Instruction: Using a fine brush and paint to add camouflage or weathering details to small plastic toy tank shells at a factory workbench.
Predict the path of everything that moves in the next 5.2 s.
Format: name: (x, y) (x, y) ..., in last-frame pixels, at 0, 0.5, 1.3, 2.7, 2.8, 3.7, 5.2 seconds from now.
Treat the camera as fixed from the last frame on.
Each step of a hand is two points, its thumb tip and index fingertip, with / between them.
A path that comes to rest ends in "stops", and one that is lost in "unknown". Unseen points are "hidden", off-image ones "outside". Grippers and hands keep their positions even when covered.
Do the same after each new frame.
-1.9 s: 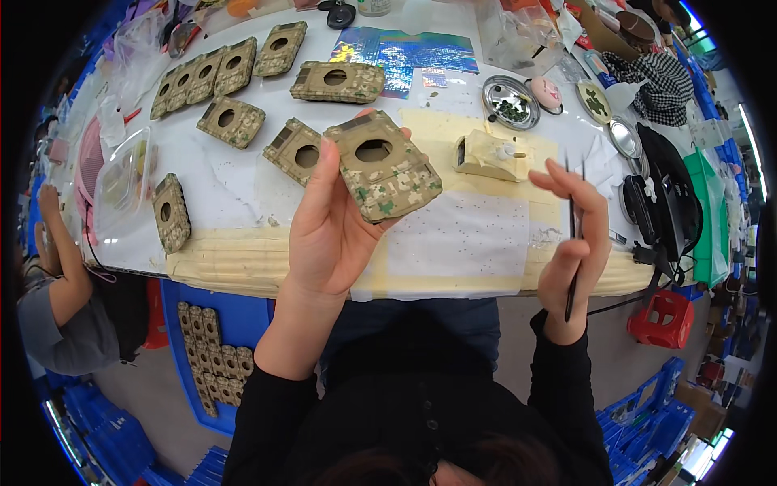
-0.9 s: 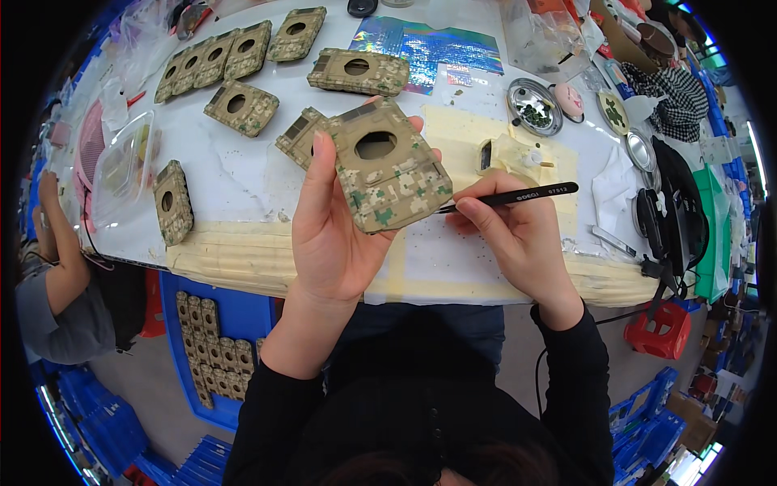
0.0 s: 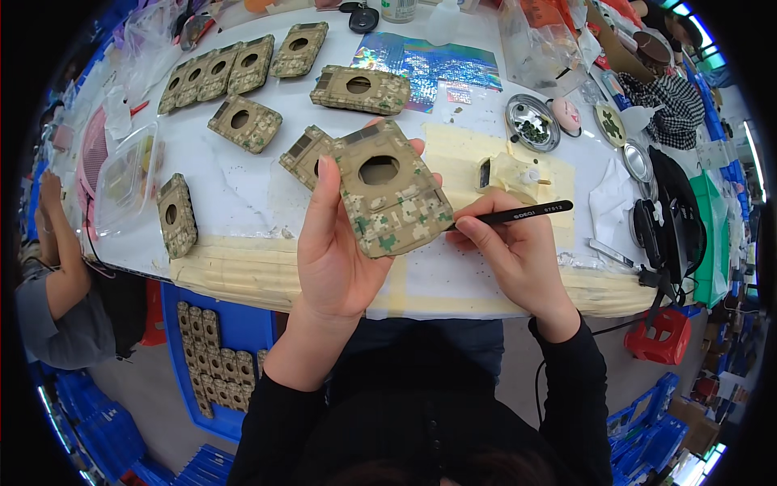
camouflage toy tank shell: (387, 188) (390, 187) (455, 241) stops
black tweezers: (510, 216) (510, 216) (569, 220) (574, 241) (572, 242) (568, 241) (568, 237)
left hand: (307, 163)/(380, 127) (308, 162)/(382, 126) (452, 221)/(467, 208) (458, 234)/(460, 232) stops
right hand: (463, 222)/(462, 225) (465, 221)/(462, 225) (556, 210)/(533, 206) (530, 232)/(518, 227) (523, 235)/(515, 228) (516, 233)/(509, 225) (523, 229)/(512, 224)

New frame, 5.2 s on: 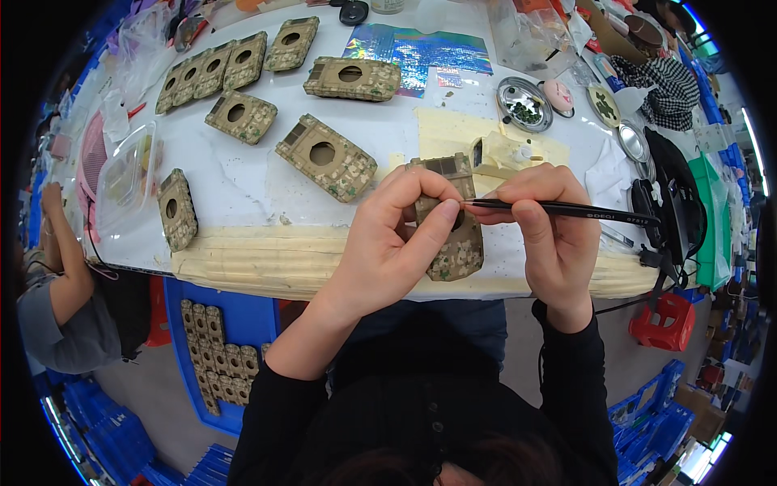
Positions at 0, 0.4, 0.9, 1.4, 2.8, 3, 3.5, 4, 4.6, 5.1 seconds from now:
camouflage toy tank shell: (449, 217) (449, 217) (445, 190) (440, 188) (441, 188) (441, 188) (457, 185) (450, 181) (437, 176) (440, 181)
black tweezers: (562, 209) (564, 208) (546, 253) (537, 250) hidden (533, 252) (592, 224) (578, 221) (573, 198) (600, 227)
thin wooden applicator stick: (535, 158) (535, 158) (535, 158) (535, 158) (535, 158) (535, 158) (535, 158) (535, 158) (538, 158) (555, 180)
left hand: (449, 210)/(453, 209) (447, 208)/(452, 205) (430, 215)/(436, 143) (431, 212)/(435, 143) (428, 214)/(435, 142) (429, 214)/(435, 142) (432, 188)/(427, 129) (422, 176)/(425, 130) (386, 161)/(414, 131) (398, 169)/(420, 134)
right hand: (516, 202)/(505, 198) (521, 200)/(509, 197) (479, 244)/(492, 226) (471, 243)/(483, 223) unknown

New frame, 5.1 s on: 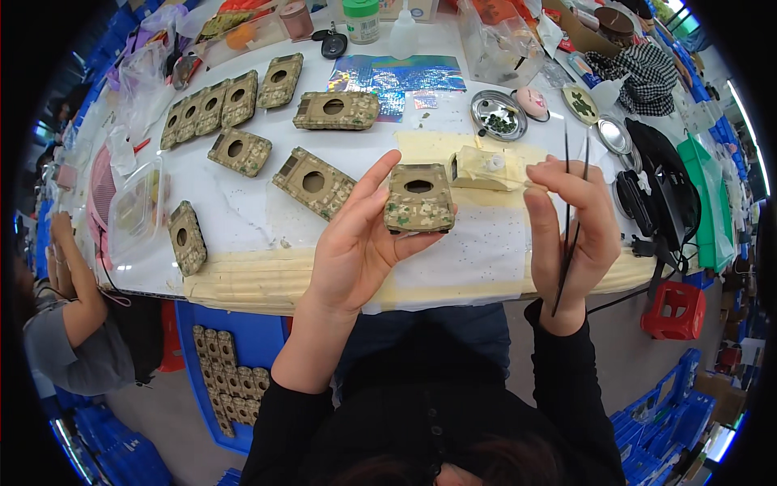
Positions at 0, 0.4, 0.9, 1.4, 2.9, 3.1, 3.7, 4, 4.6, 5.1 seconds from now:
camouflage toy tank shell: (419, 197) (428, 201) (429, 202) (425, 200) (405, 201) (404, 201) (404, 199) (412, 199) (437, 203) (440, 202)
black tweezers: (571, 221) (514, 216) (508, 215) (567, 196) (561, 242) (562, 243) (563, 242) (582, 233) (539, 214) (535, 213)
thin wooden applicator stick: (517, 182) (460, 190) (455, 191) (519, 161) (502, 165) stops
left hand: (380, 190)/(401, 156) (385, 192)/(406, 157) (384, 193)/(406, 157) (380, 189)/(403, 156) (364, 191)/(393, 148) (365, 192)/(393, 147) (365, 192)/(392, 147) (373, 191)/(398, 148) (393, 192)/(406, 151) (394, 192)/(408, 154)
right hand: (520, 188)/(536, 169) (461, 197)/(467, 186) (455, 198)/(462, 190) (535, 159)/(543, 158) (538, 244)/(534, 244) (538, 246)/(534, 245) (540, 244)/(537, 245) (569, 228)/(558, 233) (492, 210)/(489, 204) unknown

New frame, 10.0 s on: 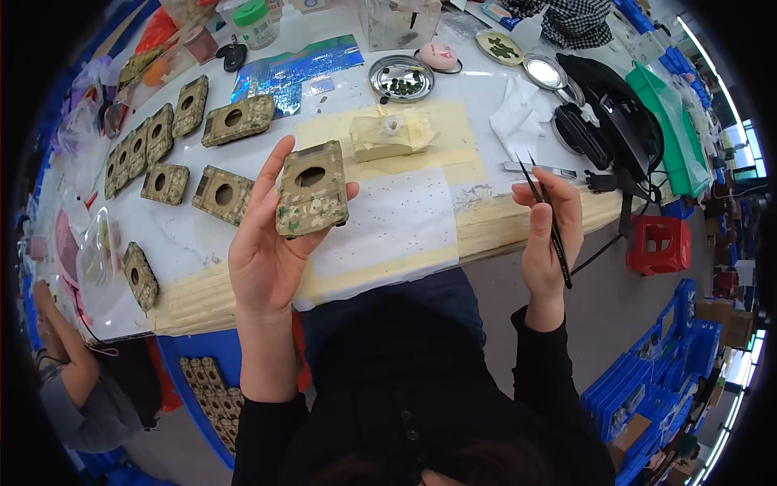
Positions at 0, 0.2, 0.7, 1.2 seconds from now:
camouflage toy tank shell: (312, 188) (310, 186) (315, 186) (252, 245)
black tweezers: (548, 221) (542, 210) (530, 209) (535, 209)
left hand: (268, 191)/(291, 144) (267, 190)/(289, 143) (272, 190)/(292, 142) (220, 257)/(218, 187)
right hand: (538, 204)/(537, 174) (530, 190)/(533, 162) (520, 187)/(523, 162) (522, 186)/(519, 167)

